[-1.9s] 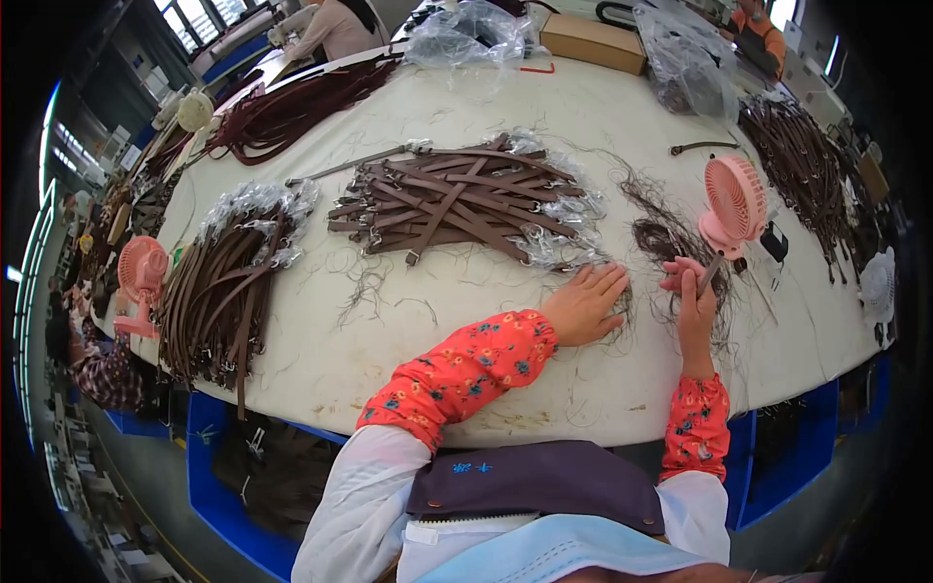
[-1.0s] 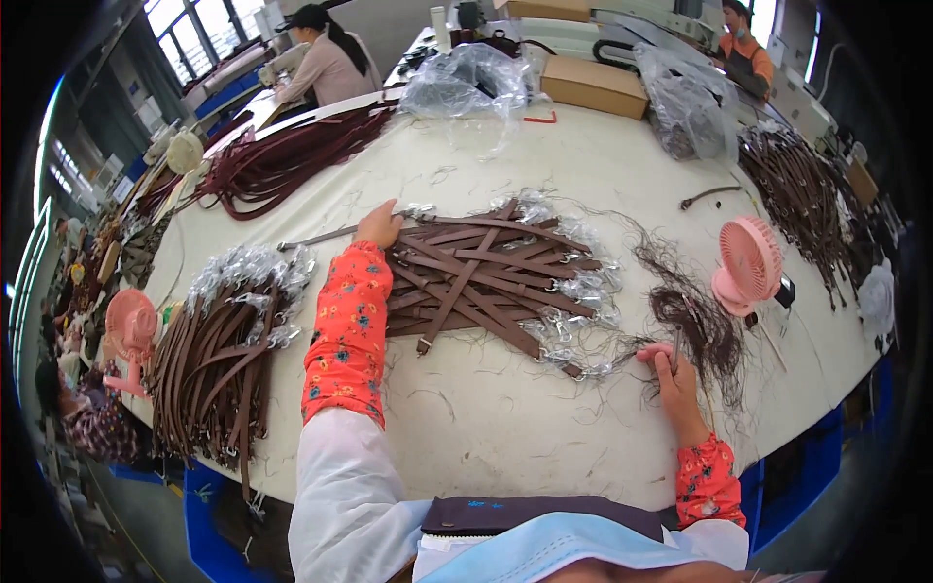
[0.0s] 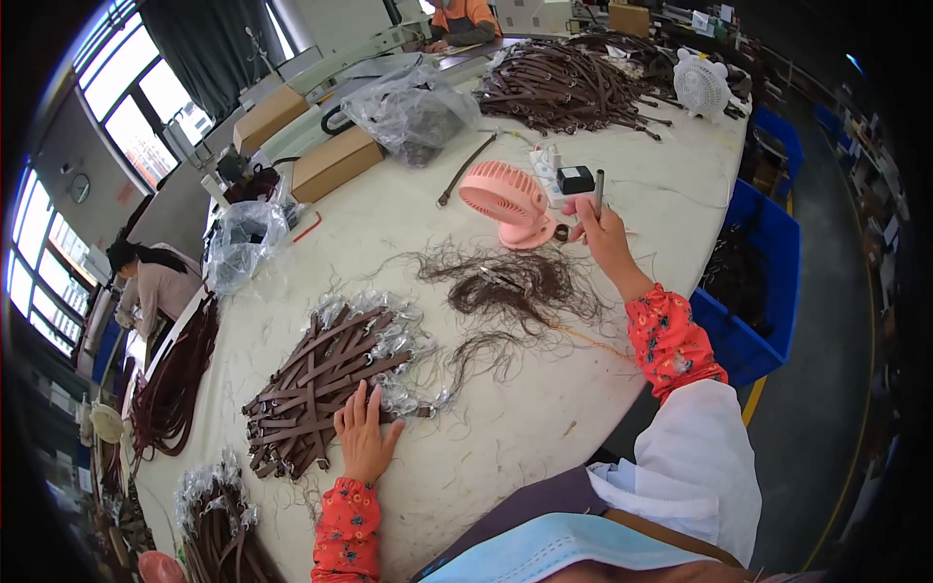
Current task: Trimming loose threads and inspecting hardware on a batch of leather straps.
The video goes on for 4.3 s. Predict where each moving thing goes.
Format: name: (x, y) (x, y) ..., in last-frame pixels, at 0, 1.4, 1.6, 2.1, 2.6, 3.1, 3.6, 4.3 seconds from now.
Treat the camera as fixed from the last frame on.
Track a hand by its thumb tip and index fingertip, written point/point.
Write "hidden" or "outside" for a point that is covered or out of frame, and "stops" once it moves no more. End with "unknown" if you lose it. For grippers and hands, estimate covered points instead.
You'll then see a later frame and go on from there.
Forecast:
silver pen-shaped thread trimming tool: (599, 194) hidden (579, 158) (496, 333) (471, 279) (421, 427) (403, 446) (387, 448)
brown leather strap with clasp: hidden hidden hidden (343, 416) (350, 515) (363, 516) (373, 509) (373, 509)
left hand: (402, 424)/(379, 389) (398, 385)/(371, 364) (403, 379)/(375, 358) (371, 403)/(364, 392) (385, 485)/(383, 464) (425, 451)/(413, 429) (387, 445)/(401, 433) (363, 450)/(379, 437)
right hand: (581, 198)/(566, 203) (551, 177)/(567, 182) (571, 163)/(582, 166) (498, 352)/(495, 364) (466, 296)/(461, 298) (428, 440)/(413, 416) (443, 449)/(448, 441) (445, 471)/(421, 470)

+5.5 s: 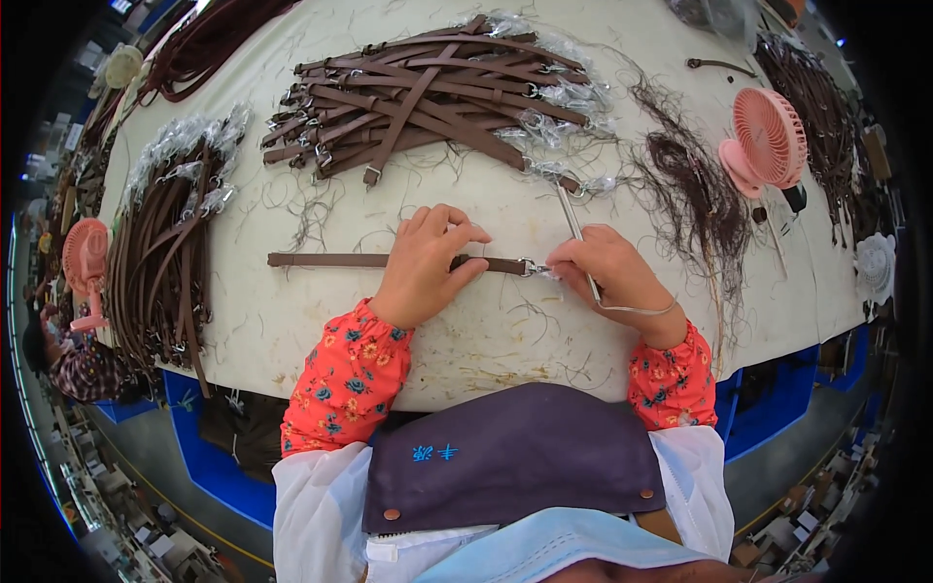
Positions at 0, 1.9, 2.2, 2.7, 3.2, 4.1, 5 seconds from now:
left hand: (476, 257)/(485, 244) (497, 259)/(496, 254) (493, 254)/(491, 250) (493, 276)/(496, 268) (490, 280)/(496, 270) (496, 278)/(499, 259) (499, 266)/(501, 260)
right hand: (566, 269)/(556, 262) (570, 230)/(548, 251) (572, 231)/(549, 249) (574, 234)/(552, 255) (574, 234)/(552, 255) (574, 233)/(551, 256) (568, 238)/(546, 259)

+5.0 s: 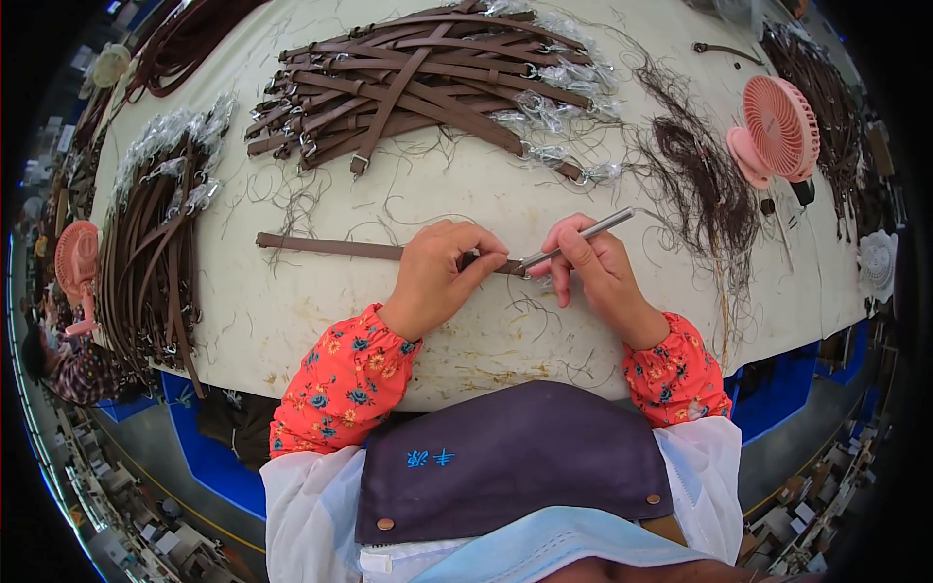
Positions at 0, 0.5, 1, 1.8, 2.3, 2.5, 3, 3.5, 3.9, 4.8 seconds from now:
silver pen-shaped thread trimming tool: (579, 239) (577, 240) (578, 241) (591, 237) (597, 228) (590, 234) (580, 241) stops
left hand: (496, 257)/(498, 251) (496, 258)/(499, 251) (496, 256)/(499, 249) (485, 283)/(483, 267) (504, 270)/(508, 267) (496, 260)/(497, 256) (499, 261)/(497, 257) (500, 261)/(498, 257) (497, 258)/(506, 241) (502, 254)/(503, 253)
right hand: (570, 229)/(546, 251) (567, 230)/(545, 252) (567, 229)/(544, 252) (575, 229)/(563, 232) (587, 217)/(556, 211) (581, 220)/(554, 239) (564, 234)/(542, 256) (560, 236)/(539, 258) (567, 229)/(544, 253) (565, 230)/(543, 255)

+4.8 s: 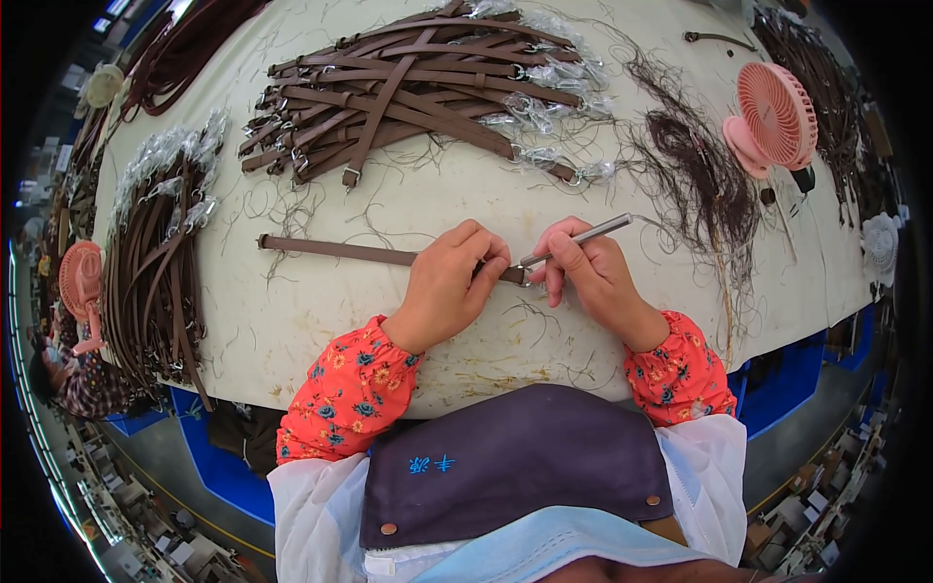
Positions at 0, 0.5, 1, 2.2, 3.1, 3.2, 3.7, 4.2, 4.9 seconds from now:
silver pen-shaped thread trimming tool: (577, 240) (581, 239) (588, 236) (556, 247) (560, 250) (577, 240) (588, 228) (581, 233) (581, 234)
brown leather strap with clasp: (397, 258) (388, 270) (386, 328) stops
brown leather strap with clasp: (385, 96) (385, 96) (400, 75) (398, 233) stops
left hand: (498, 258)/(498, 258) (468, 255)/(468, 247) (381, 129)/(367, 101) (390, 231)/(394, 210) (459, 274)/(475, 240) (491, 283)/(503, 249) (501, 247)/(498, 243) (492, 254)/(487, 255) (493, 262)/(481, 252)
right hand: (559, 232)/(538, 258) (564, 233)/(539, 246) (562, 232)/(546, 223) (532, 252)/(532, 238) (533, 260)/(529, 237) (545, 244)/(541, 215) (577, 219)/(551, 240) (561, 227)/(541, 246) (562, 229)/(540, 246)

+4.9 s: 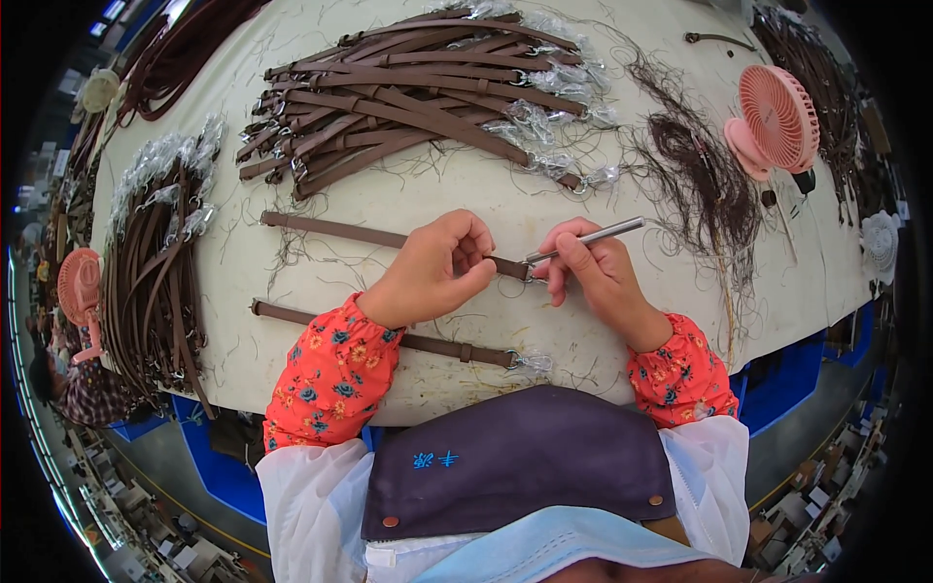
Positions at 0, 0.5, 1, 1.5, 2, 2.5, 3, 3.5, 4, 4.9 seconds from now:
silver pen-shaped thread trimming tool: (585, 240) (580, 248) (579, 247) (581, 247) (598, 232) (612, 224) (586, 243) (582, 244) (582, 246) (592, 243)
left hand: (496, 269)/(484, 260) (496, 279)/(489, 275) (498, 277)/(489, 274) (490, 307)/(481, 297) (488, 270)/(486, 262) (510, 270)/(513, 254) (499, 251)/(495, 249) (499, 256)/(494, 256) (495, 254)/(493, 257) (494, 258)/(505, 251)
right hand: (566, 236)/(543, 253) (557, 245)/(540, 263) (556, 246)/(537, 263) (561, 242)/(540, 259) (582, 225)/(555, 234) (602, 214)/(571, 215) (569, 236)/(546, 258) (562, 240)/(542, 260) (561, 240)/(541, 262) (577, 236)/(552, 252)

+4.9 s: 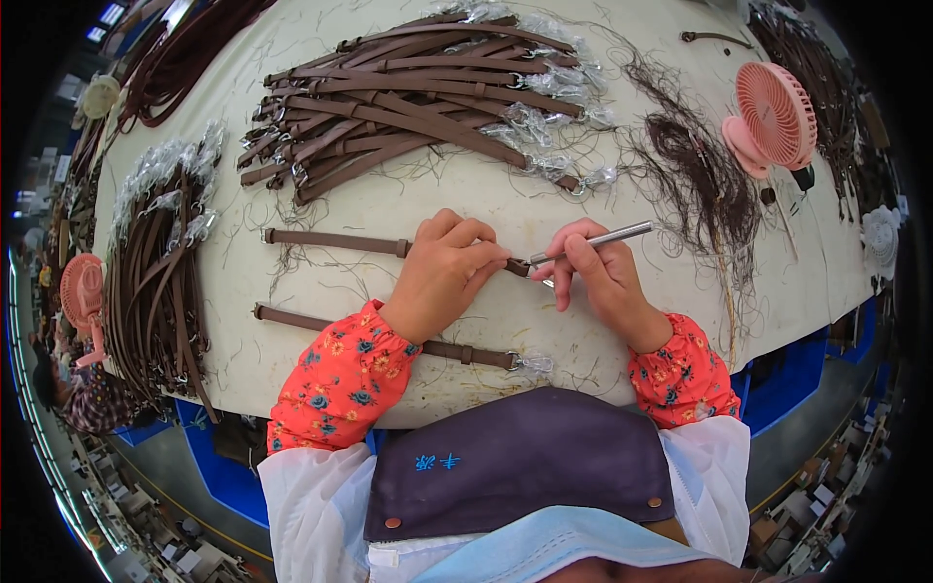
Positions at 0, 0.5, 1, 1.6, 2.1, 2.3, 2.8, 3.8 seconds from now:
right hand: (576, 237)/(551, 254) (572, 236)/(549, 254) (569, 235)/(548, 255) (565, 237)/(544, 257) (562, 237)/(543, 258) (561, 240)/(543, 260) (558, 244)/(541, 262) (563, 237)/(544, 257)

